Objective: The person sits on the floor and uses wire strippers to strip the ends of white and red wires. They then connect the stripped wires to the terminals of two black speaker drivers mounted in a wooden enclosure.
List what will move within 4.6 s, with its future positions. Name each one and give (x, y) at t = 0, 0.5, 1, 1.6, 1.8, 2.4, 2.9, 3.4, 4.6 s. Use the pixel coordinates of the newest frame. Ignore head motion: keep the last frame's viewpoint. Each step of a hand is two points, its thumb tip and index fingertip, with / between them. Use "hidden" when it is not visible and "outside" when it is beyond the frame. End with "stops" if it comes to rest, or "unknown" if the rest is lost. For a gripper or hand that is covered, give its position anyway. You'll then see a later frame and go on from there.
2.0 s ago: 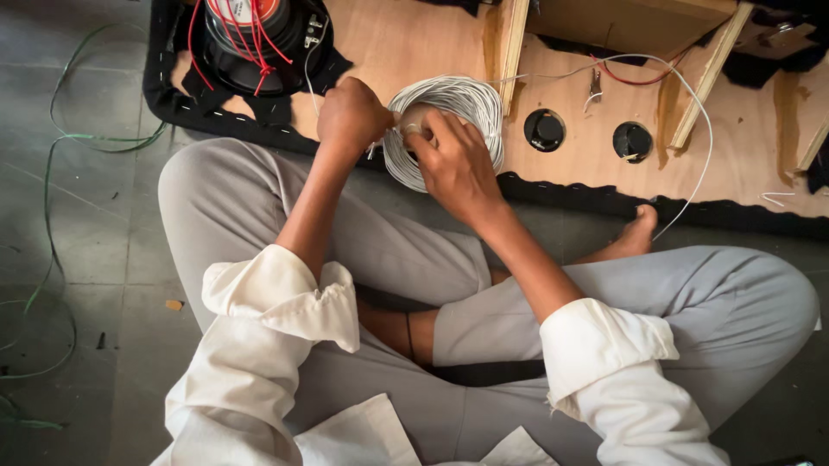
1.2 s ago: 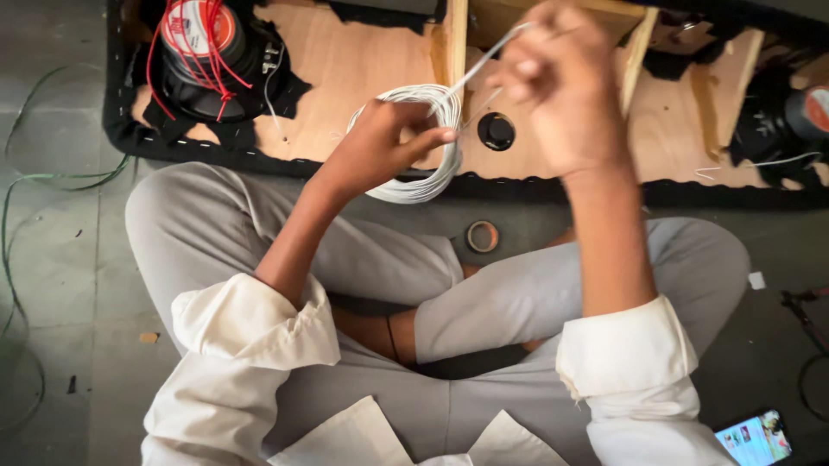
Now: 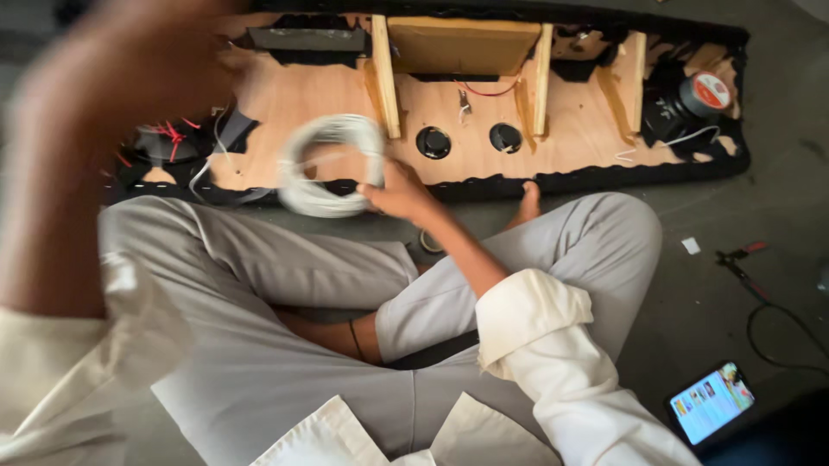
coil of white wire: (332, 164) (242, 179) stops
wire strippers with red and blue handles: (738, 260) (738, 260) (738, 260) (707, 221) (717, 166) (483, 63) (480, 71) (466, 106) (451, 110)
right hand: (363, 196)/(359, 178) (436, 211)/(448, 175) (686, 188)/(697, 185) (700, 223)/(713, 220) (717, 170)/(726, 169) (494, 74)/(477, 57) (485, 108)/(485, 93) (481, 139)/(483, 113) (473, 135)/(466, 113)

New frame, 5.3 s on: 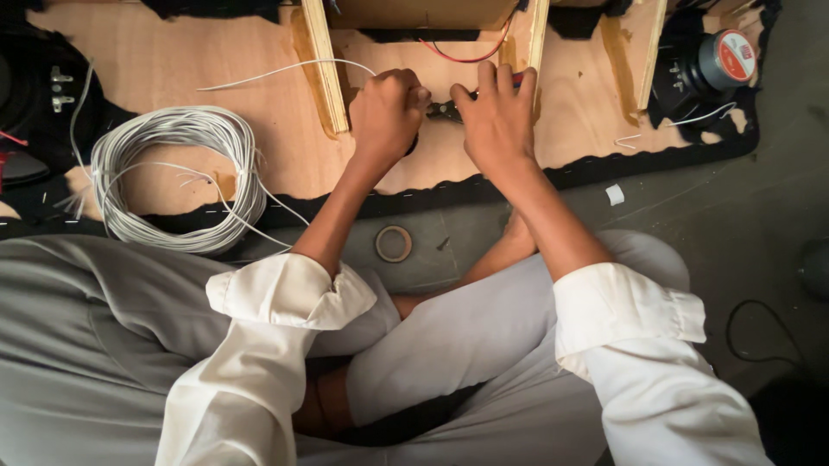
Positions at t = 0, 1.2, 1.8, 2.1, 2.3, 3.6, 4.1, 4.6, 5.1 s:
wire strippers with red and blue handles: (452, 110) (611, 49) (576, 60) (581, 54) (619, 74) (562, 54) (556, 59) (548, 61) (546, 63)
small bunch of keys: hidden (455, 60) (668, 237) (675, 245) stops
thin red and black wire pair: (470, 60) (470, 60) (470, 60) (470, 60) (470, 60) (541, 29) (547, 28) (549, 35) (551, 34)
left hand: (424, 92)/(418, 93) (453, 52)/(451, 60) (632, 196)/(618, 189) (557, 177)/(559, 154) (477, 178)/(490, 140) (532, 35)/(528, 36) (533, 39)/(530, 36) (531, 42)/(529, 40) (536, 45)/(530, 48)
right hand: (477, 116)/(462, 95) (590, 70)/(589, 49) (566, 102)/(621, 48) (567, 88)/(616, 44) (593, 72)/(623, 52) (553, 72)/(556, 69) (545, 79)/(543, 96) (538, 78)/(539, 92) (535, 76)/(543, 84)

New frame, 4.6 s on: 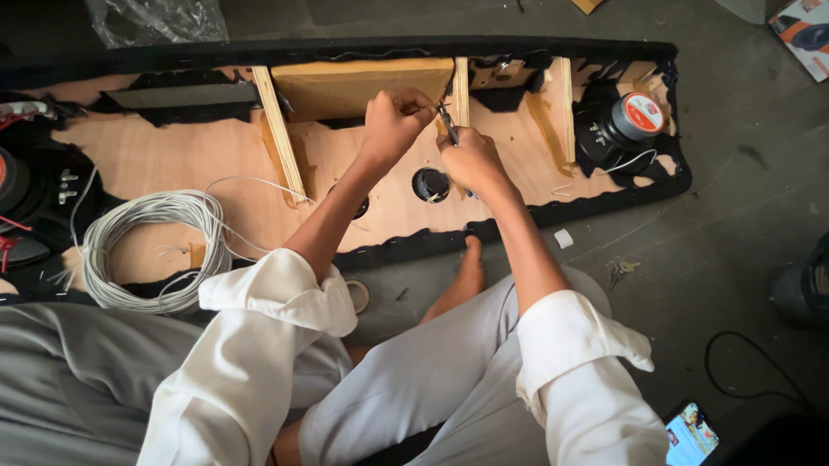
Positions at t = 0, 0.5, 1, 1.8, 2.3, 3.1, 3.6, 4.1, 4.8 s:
wire strippers with red and blue handles: (448, 126) (445, 127) (464, 127) (467, 119) (472, 159) (478, 209) (517, 185) (512, 199) (494, 208)
wooden speaker enclosure with black trim: (337, 149) (337, 149) (337, 149) (337, 149) (350, 148) (346, 143) (350, 126) (346, 141) (345, 151)
thin red and black wire pair: (438, 106) (437, 105) (441, 109) (423, 139) (420, 151) stops
left hand: (427, 113)/(427, 112) (429, 115)/(427, 118) (461, 131)/(420, 134) (410, 153)/(398, 149) (411, 262)/(422, 205) (373, 247)/(396, 198) (375, 195)/(375, 175) (387, 248)/(388, 199) (395, 230)/(384, 201)
right hand: (441, 140)/(450, 151) (435, 138)/(450, 144) (452, 148)/(476, 160) (461, 119)/(466, 128) (453, 151)/(463, 155) (495, 172)/(486, 185) (540, 150)/(533, 156) (528, 172)/(524, 180) (496, 184)/(494, 192)

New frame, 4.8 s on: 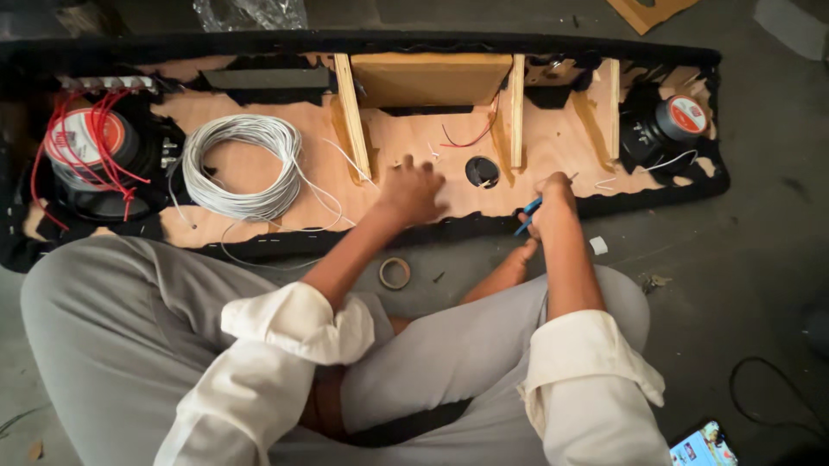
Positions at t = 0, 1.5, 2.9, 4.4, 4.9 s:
wire strippers with red and blue handles: (535, 208) (540, 126) (542, 125) (616, 132) (576, 140)
thin red and black wire pair: (471, 142) (541, 93) (529, 105) (463, 153) (461, 149)
left hand: (442, 214)/(434, 188) (533, 91)/(529, 94) (528, 103)/(525, 103) (424, 140)/(427, 135) (434, 141)/(431, 139)
right hand: (539, 185)/(536, 194) (540, 140)/(542, 138) (536, 134)/(541, 153) (634, 103)/(628, 104) (585, 106)/(576, 109)

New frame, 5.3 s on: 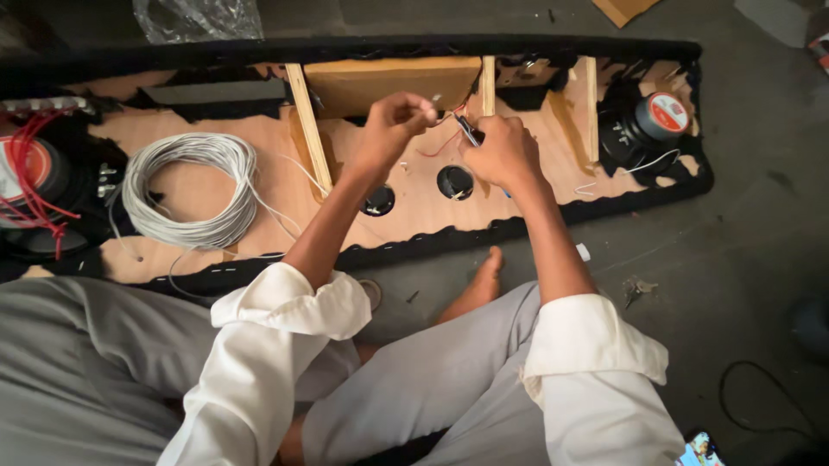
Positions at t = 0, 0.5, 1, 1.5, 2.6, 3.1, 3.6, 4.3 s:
wire strippers with red and blue handles: (470, 133) (469, 125) (452, 178) (443, 188) (444, 191) (441, 185) (384, 192) (455, 227)
thin red and black wire pair: (448, 116) (451, 113) (424, 146) stops
left hand: (430, 116)/(429, 112) (447, 112)/(446, 110) (384, 123)/(374, 114) (447, 447)/(476, 426) (342, 231)/(350, 218) (491, 418)/(524, 403) (329, 172)/(328, 167) (319, 178)/(323, 179)
right hand: (462, 142)/(471, 132) (457, 135)/(471, 135) (450, 197)/(464, 184) (439, 204)/(454, 173) (436, 205)/(454, 180) (433, 200)/(453, 175) (374, 192)/(394, 198) (429, 204)/(451, 189)

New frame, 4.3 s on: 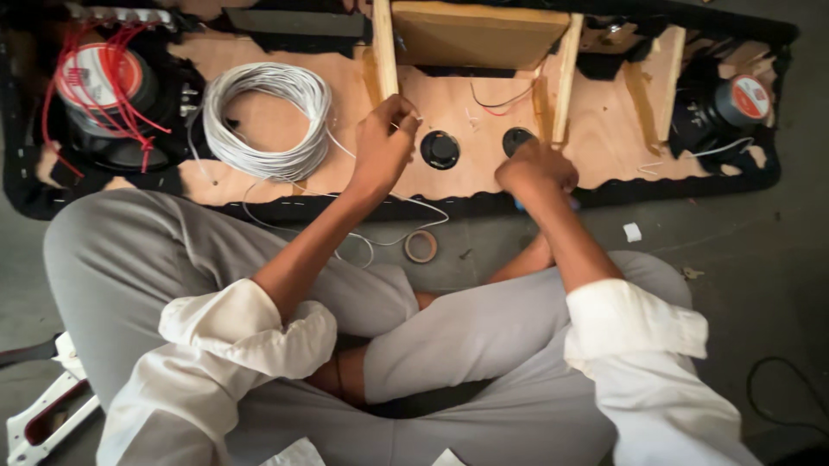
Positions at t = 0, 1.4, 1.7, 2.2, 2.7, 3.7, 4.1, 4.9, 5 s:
left hand: (410, 121)/(412, 123) (431, 126)/(433, 126) (431, 127)/(429, 131) (429, 128)/(431, 128) (436, 133)/(439, 138) (444, 140)/(446, 145) (445, 134)/(449, 135) (427, 98)/(440, 112) (445, 104)/(463, 128)
right hand: (503, 164)/(526, 152) (438, 128)/(467, 85) (438, 132)/(457, 87) (439, 134)/(457, 83) (445, 136)/(453, 109) (450, 148)/(452, 123) (446, 141)/(445, 123) (481, 115)/(497, 92) (487, 110)/(507, 89)

